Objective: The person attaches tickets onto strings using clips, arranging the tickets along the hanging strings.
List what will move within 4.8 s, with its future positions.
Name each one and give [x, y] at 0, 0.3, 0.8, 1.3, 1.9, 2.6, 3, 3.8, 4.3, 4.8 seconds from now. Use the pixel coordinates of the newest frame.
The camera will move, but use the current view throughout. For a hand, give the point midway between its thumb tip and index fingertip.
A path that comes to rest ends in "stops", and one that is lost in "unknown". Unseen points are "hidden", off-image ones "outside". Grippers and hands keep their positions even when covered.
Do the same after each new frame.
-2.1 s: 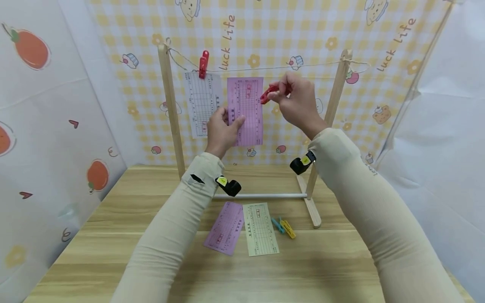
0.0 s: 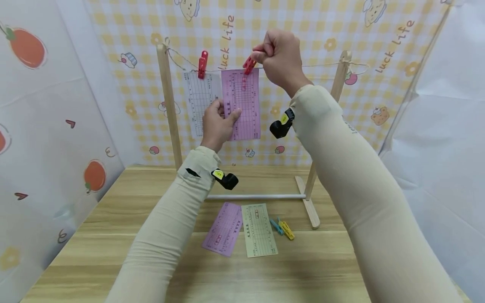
left hand: [234, 106] [235, 106] [235, 106] [235, 106] [235, 109] [235, 110] [234, 113] [233, 118] [224, 126] [222, 146]
right hand: [259, 52] [255, 53] [251, 58] [243, 61] [242, 56] [248, 56] [261, 67] [284, 94] [292, 115] [294, 134]

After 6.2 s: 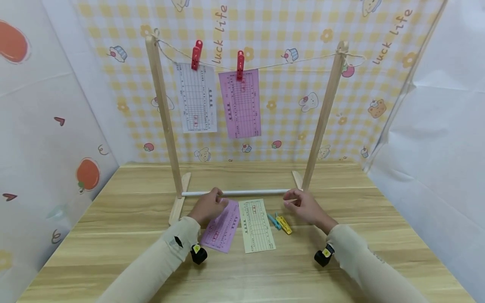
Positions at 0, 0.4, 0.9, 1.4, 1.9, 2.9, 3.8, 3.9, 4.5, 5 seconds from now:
pink ticket: [221, 226] [222, 226] [223, 227] [224, 227] [224, 227] [223, 220] [226, 210] [227, 209] [232, 200] [237, 193]
yellow clip: [284, 225] [284, 225] [284, 224] [285, 224] [285, 223] [287, 217] [287, 212] [287, 211] [286, 207] [286, 200]
left hand: [223, 199] [223, 206] [225, 213] [224, 215] [224, 213] [221, 204] [225, 195] [226, 195] [230, 190] [234, 183]
right hand: [283, 202] [280, 211] [277, 218] [277, 222] [278, 221] [281, 218] [282, 212] [281, 211] [280, 209] [281, 203]

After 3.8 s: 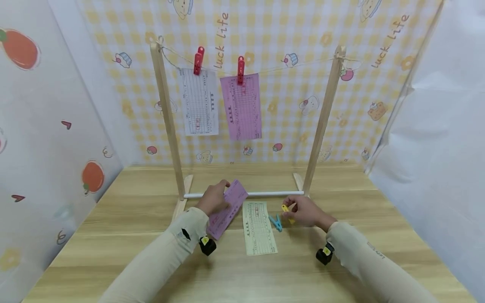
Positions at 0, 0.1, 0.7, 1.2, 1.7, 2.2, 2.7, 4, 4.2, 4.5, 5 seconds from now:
pink ticket: [227, 210] [228, 210] [233, 201] [238, 193] [244, 184] [250, 173] [256, 162] [264, 141] [266, 137] [268, 134] [271, 128]
yellow clip: [287, 212] [287, 211] [287, 208] [286, 201] [285, 195] [285, 189] [284, 181] [286, 158] [286, 154] [289, 151] [293, 142]
left hand: [226, 197] [228, 196] [231, 192] [235, 185] [243, 174] [250, 165] [256, 155] [263, 135] [265, 131] [266, 128] [270, 120]
right hand: [282, 213] [282, 213] [281, 210] [282, 204] [281, 198] [280, 191] [279, 183] [282, 160] [283, 155] [285, 149] [287, 136]

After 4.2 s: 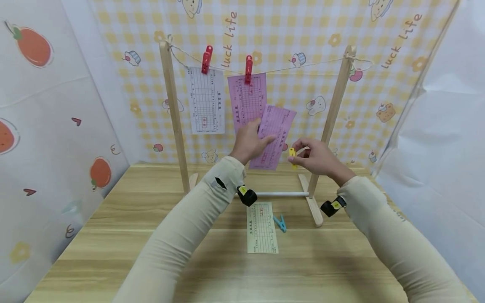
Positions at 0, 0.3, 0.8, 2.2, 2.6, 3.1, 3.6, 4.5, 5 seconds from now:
pink ticket: [272, 137] [274, 135] [278, 128] [285, 113] [287, 109] stops
yellow clip: [293, 155] [295, 151] [299, 143] [301, 95] [297, 73] [290, 62] [289, 63] [287, 72] [289, 69]
left hand: [272, 131] [273, 128] [276, 120] [283, 104] [285, 102] [283, 100] stops
right hand: [289, 156] [291, 149] [294, 136] [300, 83] [302, 65] [301, 49] [296, 51] [294, 60] [293, 62]

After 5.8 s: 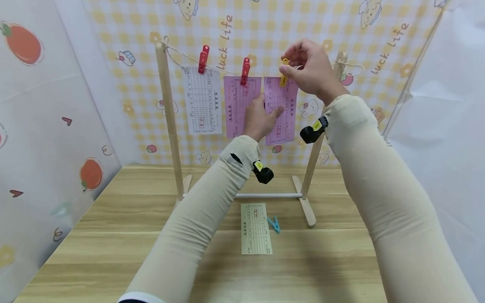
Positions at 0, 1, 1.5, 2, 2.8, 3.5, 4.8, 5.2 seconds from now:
left hand: [278, 102] [274, 107] [265, 108] [248, 117] [238, 147] [243, 188] [249, 221] [250, 225]
right hand: [281, 60] [286, 56] [297, 63] [304, 81] [309, 125] [297, 168] [274, 221] [272, 223]

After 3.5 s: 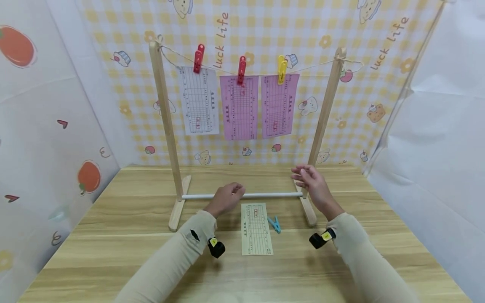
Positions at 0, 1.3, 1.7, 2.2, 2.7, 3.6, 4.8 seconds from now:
pale green ticket: [256, 229] [257, 229] [257, 229] [250, 229] [246, 230] [246, 230] [246, 224]
left hand: [242, 189] [249, 222] [250, 226] [247, 225] [245, 227] [244, 228] [242, 222]
right hand: [296, 168] [274, 221] [273, 223] [274, 224] [272, 224] [272, 225] [277, 224]

